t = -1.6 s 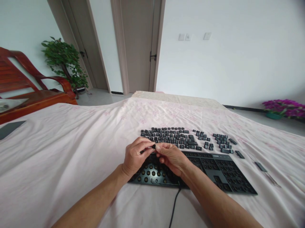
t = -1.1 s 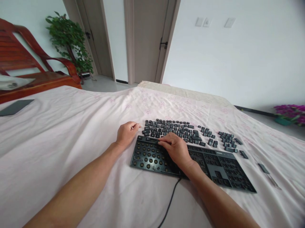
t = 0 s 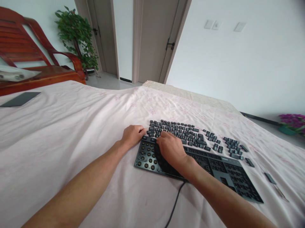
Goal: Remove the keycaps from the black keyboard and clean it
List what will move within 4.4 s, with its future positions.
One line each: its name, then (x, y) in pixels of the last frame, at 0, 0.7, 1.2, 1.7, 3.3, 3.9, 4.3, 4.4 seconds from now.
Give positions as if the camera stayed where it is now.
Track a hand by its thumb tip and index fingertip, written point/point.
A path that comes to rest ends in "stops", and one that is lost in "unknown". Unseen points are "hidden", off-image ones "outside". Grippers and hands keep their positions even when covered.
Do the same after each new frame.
small black keycap: hidden hidden (163, 121) (162, 121) (161, 131) (166, 142) (161, 141) (161, 141)
left hand: (147, 129)/(143, 136) (147, 130)/(142, 136) (146, 128)/(143, 135) (146, 127)/(143, 134) (158, 132)/(159, 130) (144, 123)/(145, 129) (148, 129)/(144, 136) (148, 129)/(144, 136)
right hand: (160, 141)/(159, 145) (159, 150)/(156, 149) (169, 121)/(167, 120) (163, 120)/(162, 120) (163, 132)/(162, 135) (170, 141)/(167, 141) (165, 142)/(163, 142) (164, 141)/(162, 142)

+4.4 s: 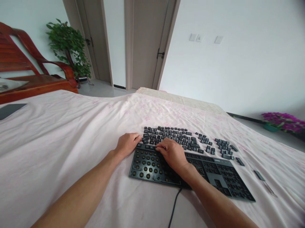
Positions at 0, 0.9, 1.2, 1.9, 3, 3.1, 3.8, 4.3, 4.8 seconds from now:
small black keycap: hidden hidden hidden (160, 127) (160, 127) (159, 127) (150, 123) (146, 128) (147, 131)
left hand: (142, 136)/(138, 143) (141, 136)/(137, 143) (140, 136)/(138, 143) (139, 134)/(138, 140) (139, 134)/(138, 140) (139, 134)/(138, 140) (141, 126)/(143, 129) (146, 128)/(144, 130) (148, 130)/(147, 131)
right hand: (158, 148)/(157, 149) (159, 156)/(155, 155) (162, 154)/(156, 152) (163, 126)/(160, 127) (163, 125)/(161, 126) (162, 124)/(161, 126) (152, 122)/(151, 123) (149, 128)/(147, 129) (148, 132)/(147, 131)

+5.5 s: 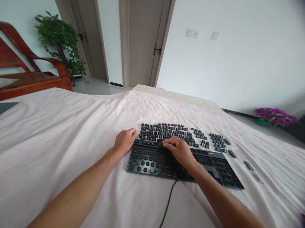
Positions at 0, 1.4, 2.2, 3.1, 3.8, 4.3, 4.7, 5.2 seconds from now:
right hand: (164, 144)/(162, 144) (158, 150)/(156, 151) (216, 151)/(212, 145) (221, 156)/(217, 152) (219, 158)/(217, 152) stops

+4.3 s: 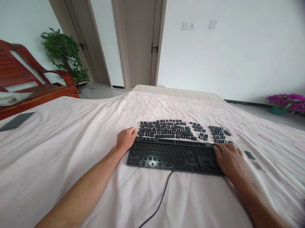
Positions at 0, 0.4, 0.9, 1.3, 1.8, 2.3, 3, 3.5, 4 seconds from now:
small black keycap: hidden hidden hidden hidden (157, 121) (157, 119) (157, 119) (156, 117) (141, 116)
left hand: (136, 130)/(134, 136) (136, 130)/(135, 135) (135, 130)/(135, 134) (131, 126)/(133, 130) (130, 126)/(132, 127) (131, 125)/(133, 127) (132, 125)/(133, 127) (132, 122)/(133, 121) (138, 115)/(137, 119)
right hand: (215, 147)/(214, 144) (215, 148)/(214, 144) (214, 148)/(214, 144) (216, 148)/(214, 144) (172, 122)/(168, 122) (164, 119)/(158, 120) (160, 118)/(159, 120) (158, 116)/(157, 118) (144, 115)/(143, 117)

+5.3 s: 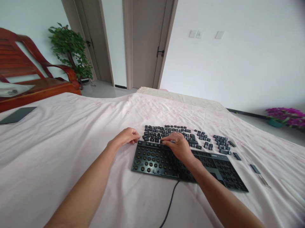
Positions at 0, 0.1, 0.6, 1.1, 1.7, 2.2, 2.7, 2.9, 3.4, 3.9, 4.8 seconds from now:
small black keycap: (162, 141) (161, 143) (166, 146) stops
small black keycap: hidden hidden hidden hidden hidden hidden (166, 126) (166, 126) (166, 125) (165, 126) (156, 128)
left hand: (142, 138)/(138, 139) (142, 139)/(139, 140) (140, 143)/(141, 143) (140, 142)/(140, 143) (141, 142)/(140, 143) (141, 142)/(140, 143) (140, 135)/(137, 140) (140, 135)/(137, 140) (139, 134)/(138, 138) (139, 134)/(138, 138) (153, 130)/(154, 126)
right hand: (164, 140)/(162, 141) (164, 142)/(162, 142) (169, 145)/(167, 145) (168, 146)/(166, 147) (170, 152)/(165, 148) (171, 152)/(166, 150) (180, 131)/(175, 130) (174, 128)/(171, 128) (168, 124)/(166, 125) (166, 124)/(166, 126) (156, 128)/(156, 130)

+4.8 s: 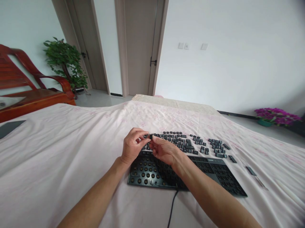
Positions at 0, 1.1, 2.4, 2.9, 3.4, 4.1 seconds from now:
small black keycap: (151, 136) (157, 143) (166, 154) stops
left hand: (148, 138)/(148, 134) (155, 146)/(154, 142) (138, 141)/(134, 148) (138, 141)/(134, 148) (136, 139)/(135, 146) (136, 139)/(136, 146)
right hand: (151, 136)/(151, 138) (158, 143)/(159, 145) (168, 156)/(167, 158) (170, 162)/(165, 159) (182, 139)/(178, 138) (166, 130)/(165, 131)

